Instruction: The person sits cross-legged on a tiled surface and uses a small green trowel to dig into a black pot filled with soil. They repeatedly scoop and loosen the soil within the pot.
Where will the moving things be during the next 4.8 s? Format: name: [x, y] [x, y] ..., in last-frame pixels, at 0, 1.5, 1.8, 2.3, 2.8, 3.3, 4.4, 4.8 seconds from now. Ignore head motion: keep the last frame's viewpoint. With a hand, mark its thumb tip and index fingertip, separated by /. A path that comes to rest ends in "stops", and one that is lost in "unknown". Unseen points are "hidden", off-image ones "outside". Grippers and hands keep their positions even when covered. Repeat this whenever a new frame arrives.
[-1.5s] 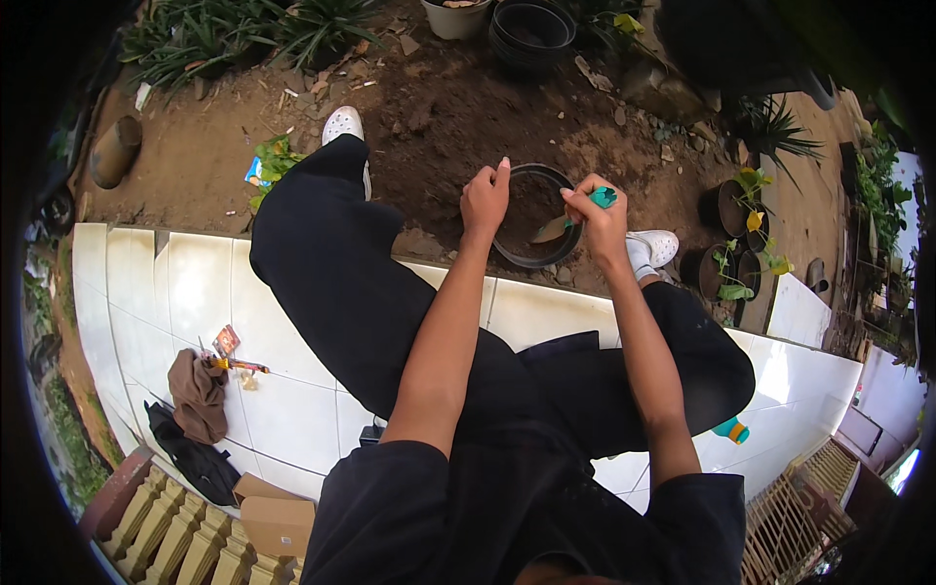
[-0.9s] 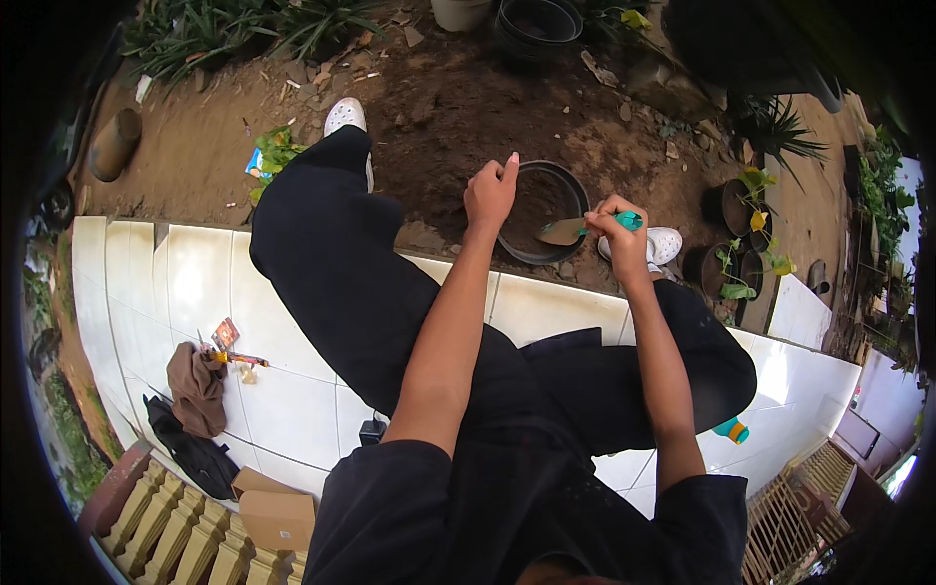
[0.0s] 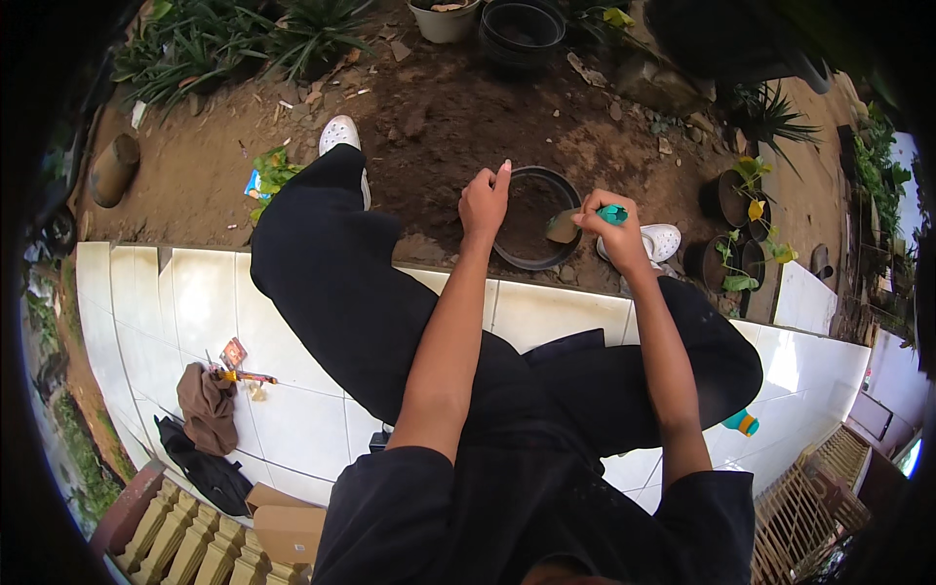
small green trowel: [581, 221] [577, 229] [561, 249] [537, 258] [545, 223] [554, 201] [553, 193] [560, 189]
left hand: [507, 166]/[495, 192] [507, 165]/[495, 191] [508, 165]/[496, 190] [504, 165]/[492, 191] [501, 166]/[492, 191] [498, 164]/[491, 192] [493, 164]/[487, 192] [473, 157]/[490, 186]
right hand: [579, 218]/[595, 225] [579, 231]/[590, 236] [540, 262]/[560, 260] [517, 270]/[532, 266] [529, 224]/[542, 226] [548, 190]/[552, 194] [547, 170]/[552, 175] [552, 169]/[558, 174]

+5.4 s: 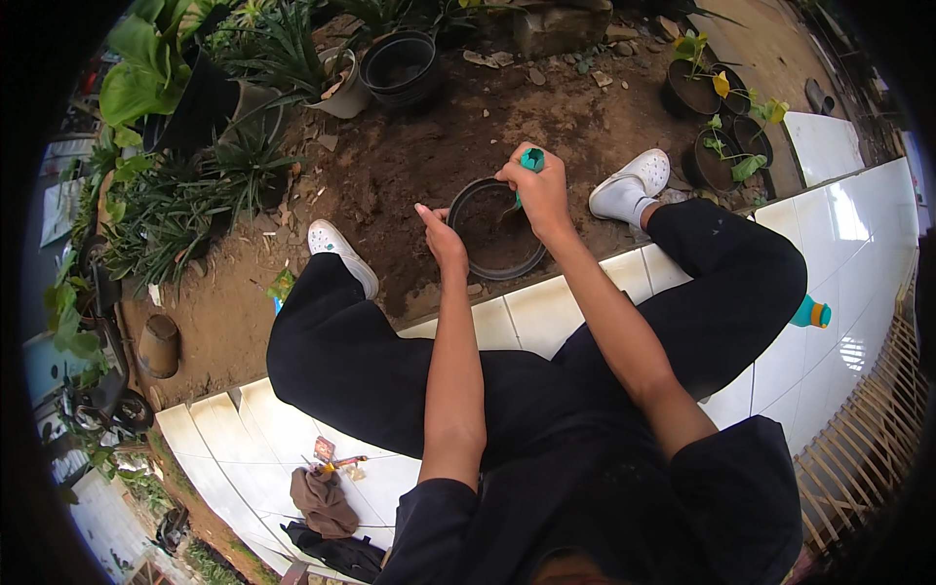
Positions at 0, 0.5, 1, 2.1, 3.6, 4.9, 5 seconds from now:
small green trowel: [521, 192] [506, 203] [463, 237] [495, 185] [513, 214] [498, 256] [502, 238]
right hand: [500, 173]/[511, 177] [489, 196]/[496, 201] [456, 250]/[465, 240] [465, 180]/[483, 190] [486, 212]/[508, 218] [486, 280]/[498, 267] [484, 261]/[499, 250]

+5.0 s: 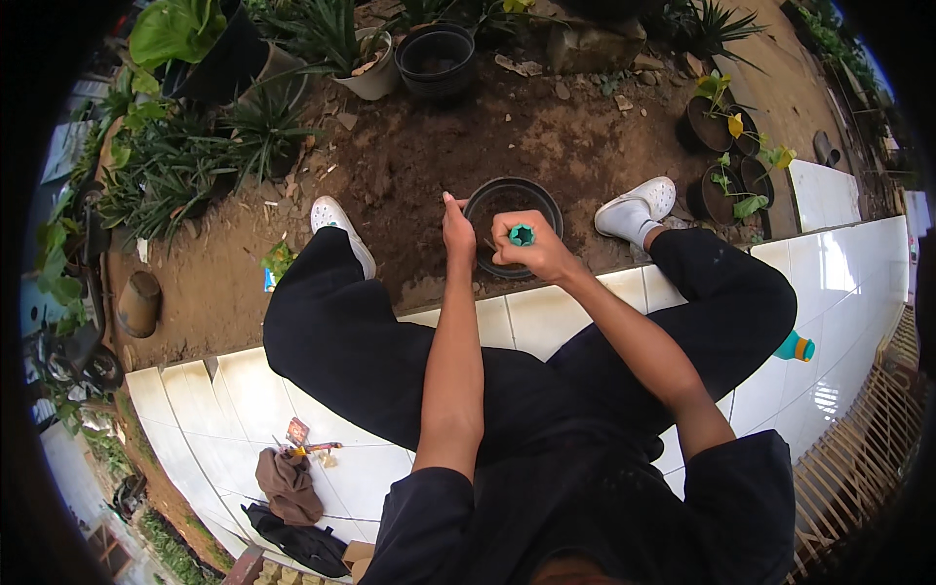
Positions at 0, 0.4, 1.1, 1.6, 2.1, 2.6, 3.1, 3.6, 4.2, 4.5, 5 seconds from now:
small green trowel: [521, 235] [534, 205] [580, 182] [638, 153] [559, 186] [520, 225] [522, 215] [518, 195] [514, 193] [527, 199] [535, 207]
right hand: [501, 255]/[516, 246] [522, 177]/[539, 177] [619, 125]/[627, 157] [686, 109]/[698, 143] [557, 163]/[578, 189] [513, 200]/[532, 226] [507, 195]/[526, 215] [493, 175]/[511, 194] [485, 197]/[507, 201] [498, 207]/[525, 213] [511, 220]/[533, 222]

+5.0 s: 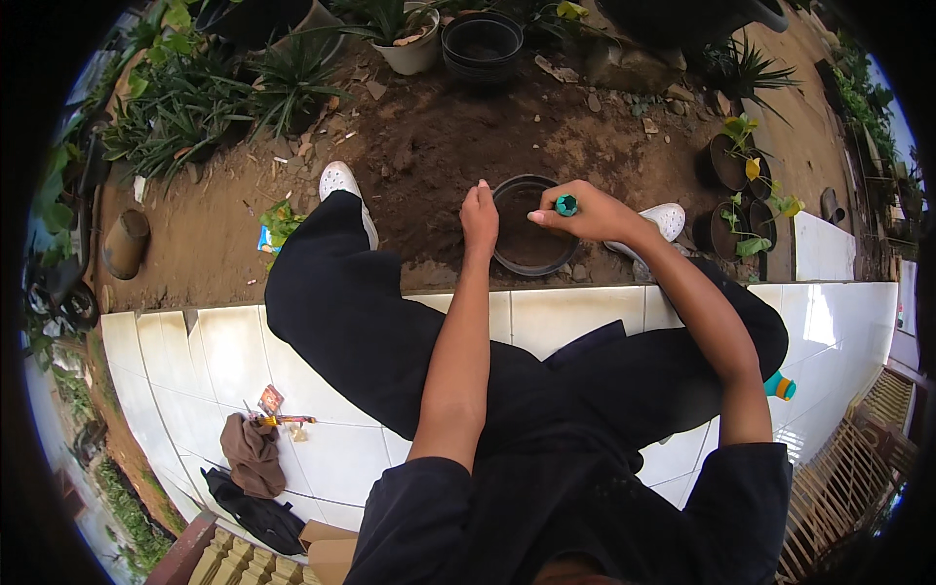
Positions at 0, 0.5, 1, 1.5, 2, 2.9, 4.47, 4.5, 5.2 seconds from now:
small green trowel: [562, 209] [560, 210] [559, 223] [546, 223] [528, 188] [509, 197] [544, 201] [545, 205] [552, 246]
right hand: [536, 217]/[556, 223] [559, 222]/[545, 211] [576, 242]/[555, 222] [567, 225]/[563, 212] [533, 182]/[538, 159] [511, 182]/[515, 166] [559, 201]/[559, 190] [561, 204]/[560, 193] [569, 260]/[567, 250]

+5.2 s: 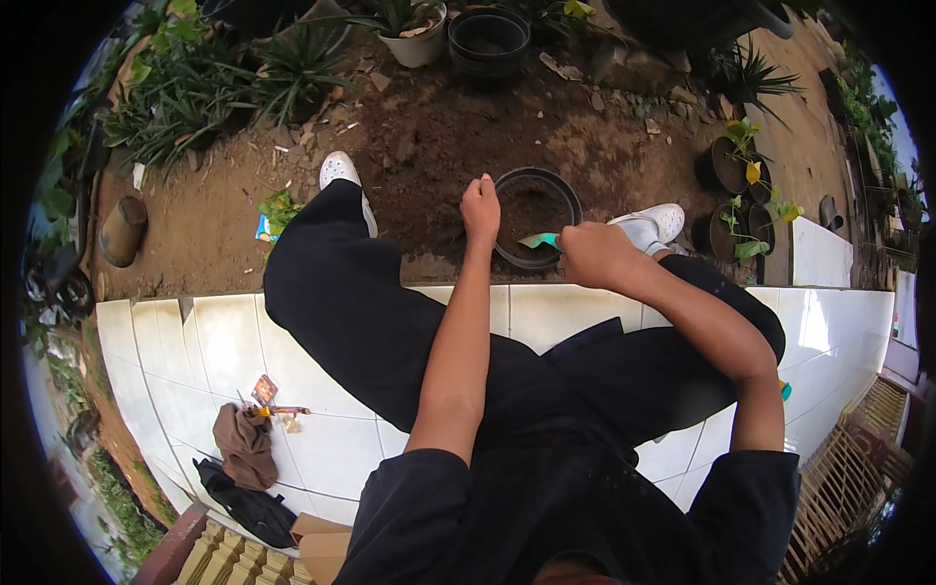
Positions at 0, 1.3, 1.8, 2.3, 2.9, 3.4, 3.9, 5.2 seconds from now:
small green trowel: [551, 241] [546, 224] [547, 228] [558, 222] [551, 235] [544, 234] [535, 238] [560, 222]
left hand: [485, 176]/[488, 195] [314, 229]/[277, 232] [431, 187]/[434, 148] [475, 236]/[528, 164] stops
right hand: [568, 255]/[566, 245] [555, 260]/[552, 251] [566, 255]/[560, 244] [574, 256]/[567, 229] [570, 263]/[563, 236] [568, 254]/[556, 235] [560, 246]/[560, 247] [582, 229]/[576, 222]

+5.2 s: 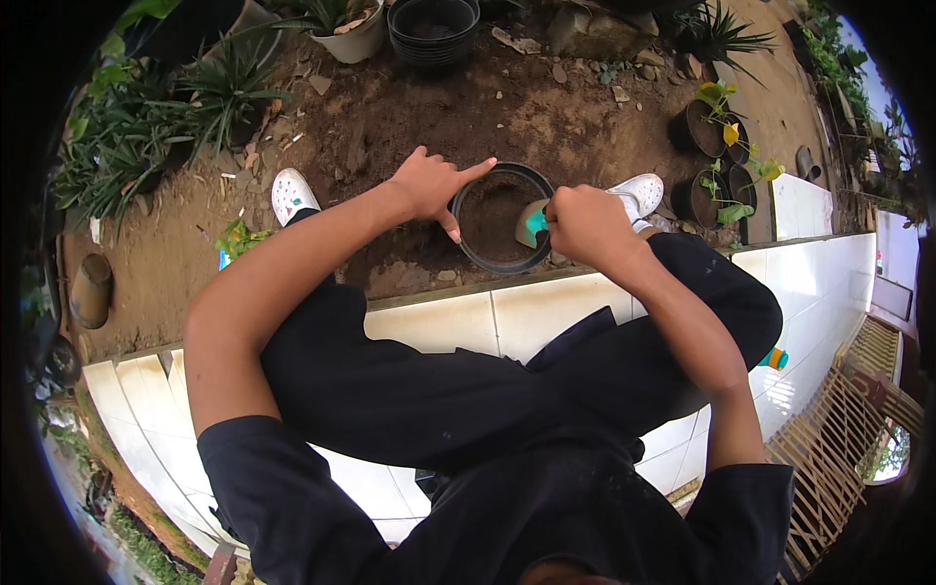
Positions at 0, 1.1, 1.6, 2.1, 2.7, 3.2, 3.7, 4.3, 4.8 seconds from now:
small green trowel: [538, 221] [528, 239] [530, 233] [533, 215] [508, 258] [529, 232] [492, 257] [579, 218] [619, 269]
right hand: [563, 226]/[556, 218] [545, 255]/[544, 249] [562, 235]/[555, 228] [560, 229]/[559, 225] [532, 290]/[535, 293] [562, 246]/[556, 237] [508, 299]/[506, 297] [622, 237]/[611, 221] [661, 300]/[642, 282]

